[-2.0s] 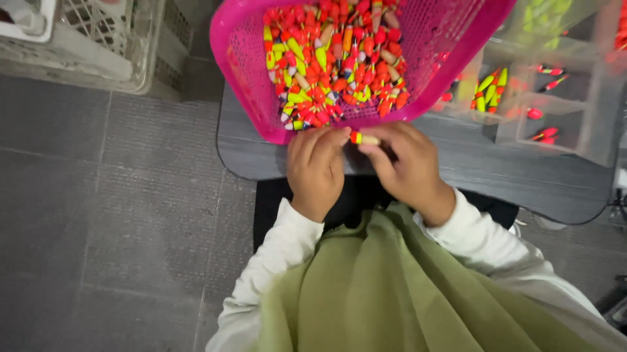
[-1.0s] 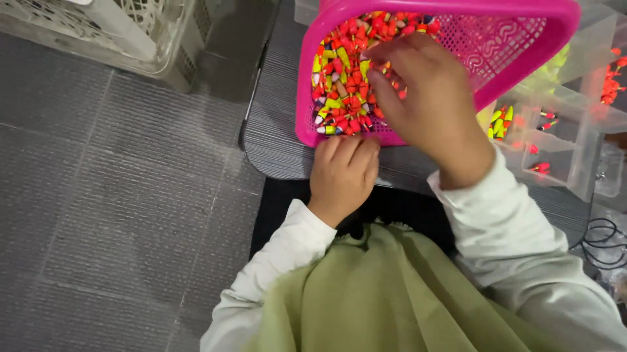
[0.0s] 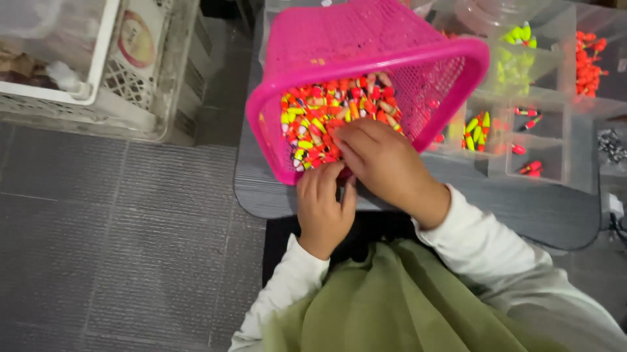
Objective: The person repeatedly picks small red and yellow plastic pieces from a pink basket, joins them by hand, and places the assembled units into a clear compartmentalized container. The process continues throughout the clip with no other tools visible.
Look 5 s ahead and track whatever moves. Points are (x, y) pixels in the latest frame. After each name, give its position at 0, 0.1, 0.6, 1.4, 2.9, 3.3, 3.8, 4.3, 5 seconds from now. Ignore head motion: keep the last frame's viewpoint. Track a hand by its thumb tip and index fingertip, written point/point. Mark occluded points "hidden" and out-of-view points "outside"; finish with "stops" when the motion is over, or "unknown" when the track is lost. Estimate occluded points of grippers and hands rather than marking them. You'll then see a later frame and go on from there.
small red float: hidden hidden (357, 156) (347, 175) (255, 38) hidden hidden hidden hidden
red float with dark stem: hidden hidden (358, 153) (351, 190) (351, 190) (351, 190) (362, 160) (393, 164) (405, 169)
left hand: (350, 178)/(342, 161) (351, 175)/(339, 156) (351, 165)/(359, 155) (337, 180)/(342, 169) (249, 47)/(250, 46) (277, 41)/(280, 41) (219, 191)/(232, 208) (372, 192)/(371, 180) (370, 190)/(370, 192)
right hand: (339, 142)/(335, 134) (347, 151)/(344, 141) (360, 181)/(358, 167) (372, 206)/(371, 186) (369, 194)/(373, 177) (368, 192)/(375, 174) (366, 187)/(366, 170) (375, 198)/(378, 191) (384, 196)/(379, 186)

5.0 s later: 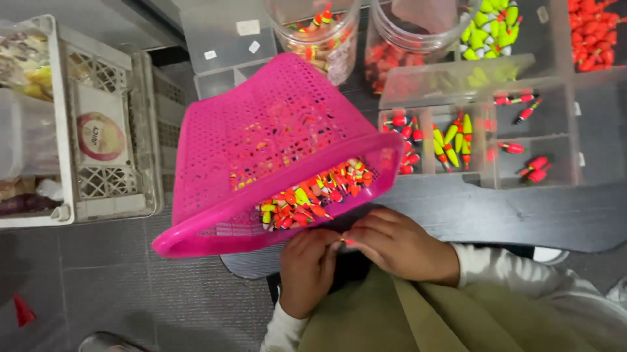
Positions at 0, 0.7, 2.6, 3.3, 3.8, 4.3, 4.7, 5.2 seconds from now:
red float with dark stem: (348, 242) (132, 317) hidden hidden hidden hidden hidden hidden
orange float: hidden hidden (313, 216) (381, 272) (377, 267) hidden hidden hidden
left hand: (337, 242)/(340, 241) (173, 275)/(200, 260) unknown
right hand: (352, 246)/(346, 236) (344, 268)/(335, 236) (322, 227)/(324, 219) (395, 269)/(392, 263) (385, 263)/(389, 259) outside (335, 234)/(341, 221) (343, 221)/(347, 212)

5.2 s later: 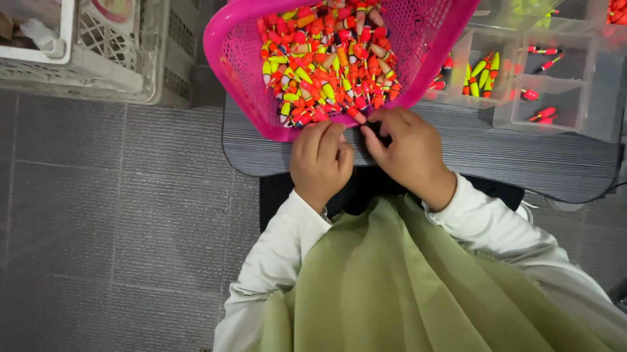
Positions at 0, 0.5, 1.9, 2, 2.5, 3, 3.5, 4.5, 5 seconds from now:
red and navy float: hidden (358, 104) (461, 61) hidden hidden hidden hidden hidden hidden
red and tan float: (357, 115) (357, 115) (357, 115) (357, 115) (357, 115) (354, 113) (360, 131) hidden hidden
left hand: (337, 135)/(342, 123) (351, 135)/(353, 119) (347, 136)/(343, 129) (346, 133)/(344, 126) (325, 141)/(324, 137) (326, 137)/(332, 135) (341, 129)/(350, 110) (343, 130)/(341, 111) (344, 130)/(342, 128)
right hand: (365, 129)/(371, 120) (357, 110)/(367, 99) (457, 66)/(463, 51) (444, 72)/(447, 56) (446, 116)/(453, 102) (360, 125)/(367, 116) (364, 138)/(369, 124) unknown

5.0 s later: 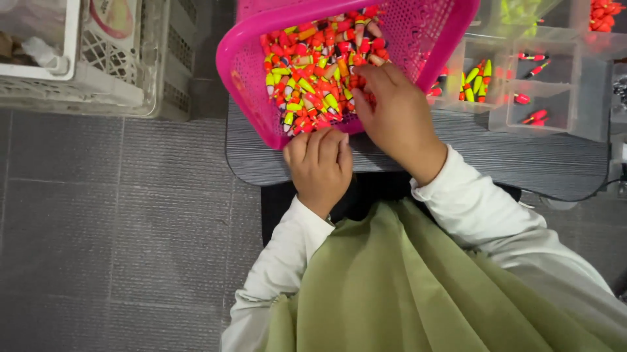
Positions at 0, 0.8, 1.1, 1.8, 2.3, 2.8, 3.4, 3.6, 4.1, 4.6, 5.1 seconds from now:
orange float: hidden hidden hidden hidden (377, 111) (373, 138) (370, 146) (368, 148) (460, 110) outside hidden
left hand: (344, 138)/(342, 136) (354, 144)/(349, 120) (358, 145)/(355, 137) (348, 138)/(340, 135) (346, 141)/(341, 140) (355, 142)/(351, 129) (357, 145)/(356, 142) (358, 147)/(357, 143) (367, 151)/(357, 131) (361, 141)/(354, 133) (325, 155)/(321, 164)
right hand: (358, 90)/(358, 70) (374, 133)/(372, 129) (370, 140)/(371, 138) (553, 65)/(552, 69) (367, 120)/(375, 101) (368, 142)/(368, 129) (369, 147)/(366, 139) (368, 148)/(367, 142) (459, 119)/(464, 105) outside (360, 133)/(359, 123)

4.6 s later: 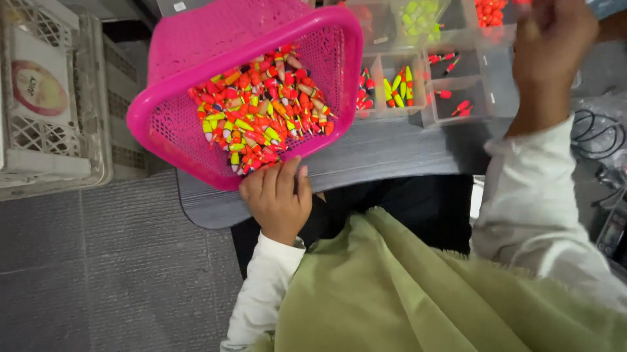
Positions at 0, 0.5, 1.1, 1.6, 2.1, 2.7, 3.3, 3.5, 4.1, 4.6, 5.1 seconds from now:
plump pinkish-red float: hidden hidden (294, 159) (292, 160) (294, 157) hidden hidden hidden (464, 109) stops
left hand: (304, 167)/(295, 160) (273, 187)/(270, 197) (277, 170)/(275, 157) (281, 167)/(283, 162) (287, 167)/(286, 165) (284, 180)/(279, 165) (285, 174)/(280, 164) (285, 173)/(278, 163) (278, 171)/(270, 156) (284, 170)/(279, 149) (288, 175)/(286, 158)
right hand: (527, 11)/(527, 12) (302, 160)/(298, 151) (294, 163)/(291, 151) (297, 160)/(291, 153) (299, 158)/(292, 149) (479, 91)/(485, 86) (472, 96)/(480, 95) (432, 115)/(437, 120) (279, 151)/(288, 140) (294, 158)/(292, 152) (297, 164)/(297, 160)

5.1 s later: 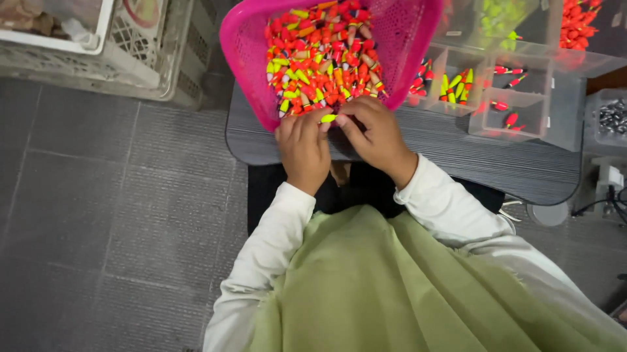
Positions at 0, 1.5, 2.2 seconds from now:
left hand: (327, 125)/(329, 110) (329, 122)/(316, 104) (326, 118)/(315, 99)
right hand: (338, 117)/(339, 115) (410, 87)/(416, 82) (355, 114)/(354, 102)

